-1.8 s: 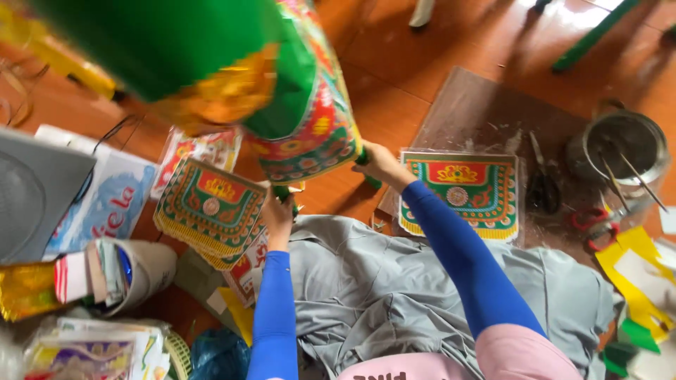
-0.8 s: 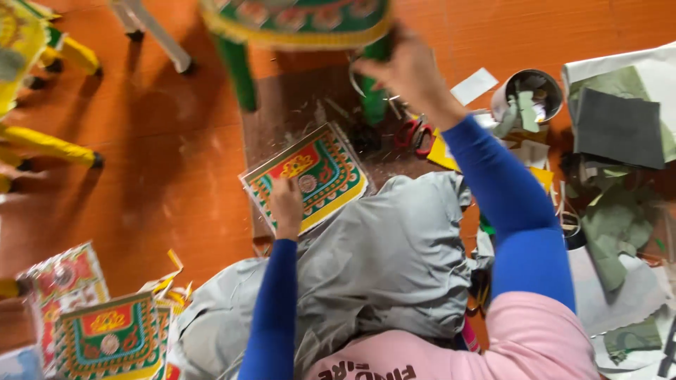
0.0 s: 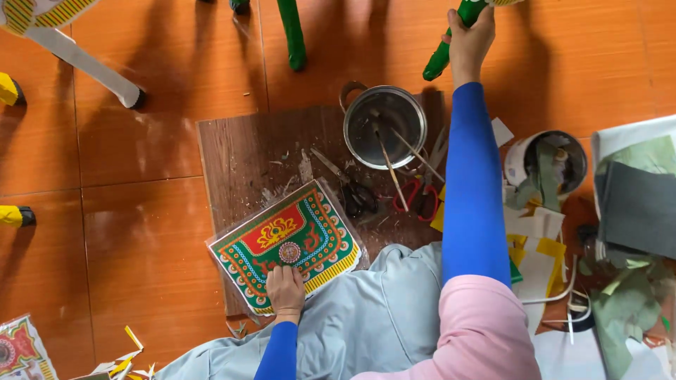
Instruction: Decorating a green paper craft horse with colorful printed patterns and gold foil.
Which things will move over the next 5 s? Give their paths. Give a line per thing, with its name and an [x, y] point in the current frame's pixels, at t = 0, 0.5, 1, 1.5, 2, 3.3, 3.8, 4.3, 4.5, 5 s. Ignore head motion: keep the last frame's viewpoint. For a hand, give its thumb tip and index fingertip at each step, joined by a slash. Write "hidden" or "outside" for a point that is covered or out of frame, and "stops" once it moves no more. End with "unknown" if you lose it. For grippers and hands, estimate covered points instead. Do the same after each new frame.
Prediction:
decorated green paper horse: [470, 13] [435, 34] [483, 64] stops
plain green paper horse: hidden hidden hidden outside outside outside outside [359, 308] [221, 289] [157, 265]
left hand: [296, 267]/[292, 274] [292, 271]/[288, 277] [289, 267]/[280, 272] [321, 269]/[323, 256] [498, 348]/[511, 330] [542, 372]/[537, 352] outside [403, 374]/[405, 368] outside [231, 330]/[198, 344]
right hand: [452, 9]/[464, 4] [431, 23]/[448, 11] [587, 200]/[589, 201] outside outside outside unknown

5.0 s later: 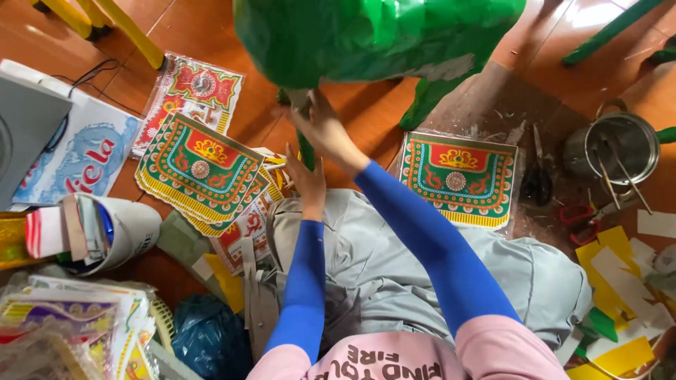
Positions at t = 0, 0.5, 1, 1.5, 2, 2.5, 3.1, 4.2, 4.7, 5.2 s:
plain green paper horse: [375, 37] [332, 46] [312, 3] [312, 3] [341, 23] [333, 29] [324, 33] [309, 46] [367, 53] [367, 53]
glue brush: [606, 177] [606, 177] [608, 167] [583, 185] [447, 171] [326, 121] [455, 92] [531, 137] [494, 201] [502, 167]
left hand: [318, 158]/[288, 145] [322, 165]/[302, 153] [380, 246]/[382, 232] [294, 195]/[291, 191] [302, 178]/[267, 167] [289, 171]/[275, 161] [290, 170]/[275, 160] [283, 178]/[264, 170] [413, 216]/[400, 176] [414, 219]/[396, 175]
right hand: [296, 107]/[301, 94] [517, 180]/[519, 181] [584, 184]/[582, 179] [554, 195]/[547, 188] [461, 186]/[465, 179] [351, 149]/[347, 140] [410, 134]/[419, 127] [511, 160]/[516, 154] [488, 208]/[486, 204] [486, 186]/[486, 187]

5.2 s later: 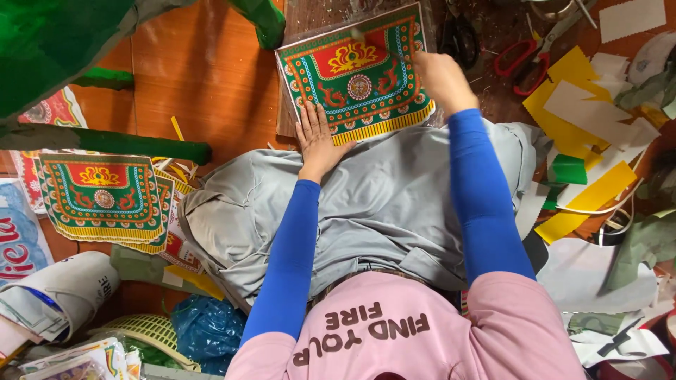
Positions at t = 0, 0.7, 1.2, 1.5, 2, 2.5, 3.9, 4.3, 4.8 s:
glue brush: [389, 51] [269, 3] outside outside outside [516, 1] [516, 1] [516, 1] outside
yellow paper strip with white back: [565, 106] [565, 106] [565, 106] [565, 106] [565, 106] [565, 106] [411, 107] [294, 162] [285, 158]
left hand: [356, 142]/[315, 103] [349, 193]/[343, 176] [360, 208]/[358, 195] [361, 207]/[360, 196] [352, 203]/[352, 191] [338, 202]/[339, 192] [369, 150]/[355, 112] [266, 152]/[271, 138] [257, 146]/[258, 132]
right hand: [417, 68]/[419, 69] [313, 40]/[311, 30] [293, 15]/[289, 4] [301, 1]/outside [435, 5]/outside [492, 37]/[486, 27] [358, 142]/[355, 123] [505, 9]/outside [484, 41]/[493, 12]

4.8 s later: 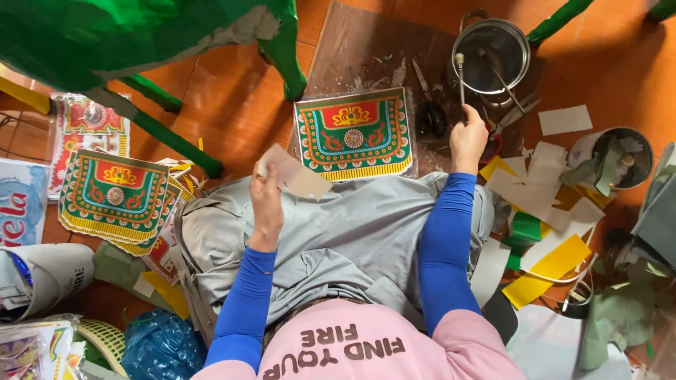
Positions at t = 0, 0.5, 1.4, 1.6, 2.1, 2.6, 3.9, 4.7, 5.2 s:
glue brush: [462, 87] [447, 85] [303, 136] [310, 117] [313, 109] [305, 163] [506, 97] stops
yellow paper strip with white back: [293, 174] [291, 166] [271, 160] [288, 166] [329, 179] [270, 148] [325, 177] [278, 41] [277, 29]
left hand: [271, 164]/[274, 155] [277, 161]/[281, 146] [265, 164]/[262, 140] [279, 171]/[273, 136] [314, 174]/[323, 162] [251, 156]/[256, 141] [323, 204]/[328, 164] [266, 15]/outside [255, 8]/outside
right hand: [460, 121]/[466, 101] [449, 110]/[442, 108] [350, 156]/[342, 149] [347, 152]/[341, 141] [338, 149]/[338, 147] [352, 169]/[347, 166] [324, 144]/[322, 137] [276, 2]/outside [285, 1]/outside

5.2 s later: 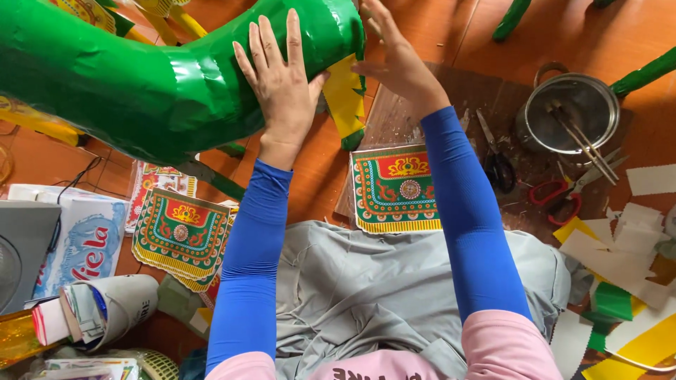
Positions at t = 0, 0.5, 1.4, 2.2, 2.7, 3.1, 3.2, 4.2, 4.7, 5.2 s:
gray-green foil piece: hidden hidden hidden hidden hidden hidden hidden [651, 209] [668, 205] outside
right hand: [351, 70]/outside [353, 46]/[368, 5] [352, 120]/[352, 94] [366, 79]/[360, 58] [422, 157]/[418, 148] [448, 197]/[456, 203] [466, 190]/[472, 193] [664, 222]/[671, 223] [667, 225]/[671, 224] outside

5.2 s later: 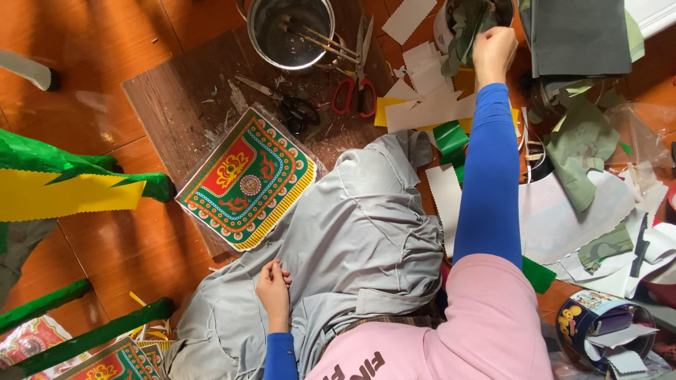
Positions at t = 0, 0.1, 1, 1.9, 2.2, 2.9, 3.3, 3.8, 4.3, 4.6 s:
gray-green foil piece: [468, 32] [469, 30] [480, 18] [498, 10] [304, 163] [276, 181] [274, 178] [282, 179] [289, 175] [289, 175]
left hand: [275, 264]/[281, 260] [275, 263]/[281, 260] [276, 263]/[281, 259] [276, 261]/[282, 257] [277, 228]/[281, 218] [259, 183]/[248, 173] [283, 175]/[259, 158] [272, 164]/[263, 153] [320, 263]/[319, 258] [326, 269]/[324, 264]
right hand: [485, 21]/[483, 44] [482, 33]/[481, 39] [483, 37]/[493, 32] [495, 27]/outside [322, 166]/[306, 130] [294, 183]/[290, 169] [291, 186]/[285, 171] [306, 220]/[300, 208] [289, 229]/[283, 226] [283, 229]/[285, 223]

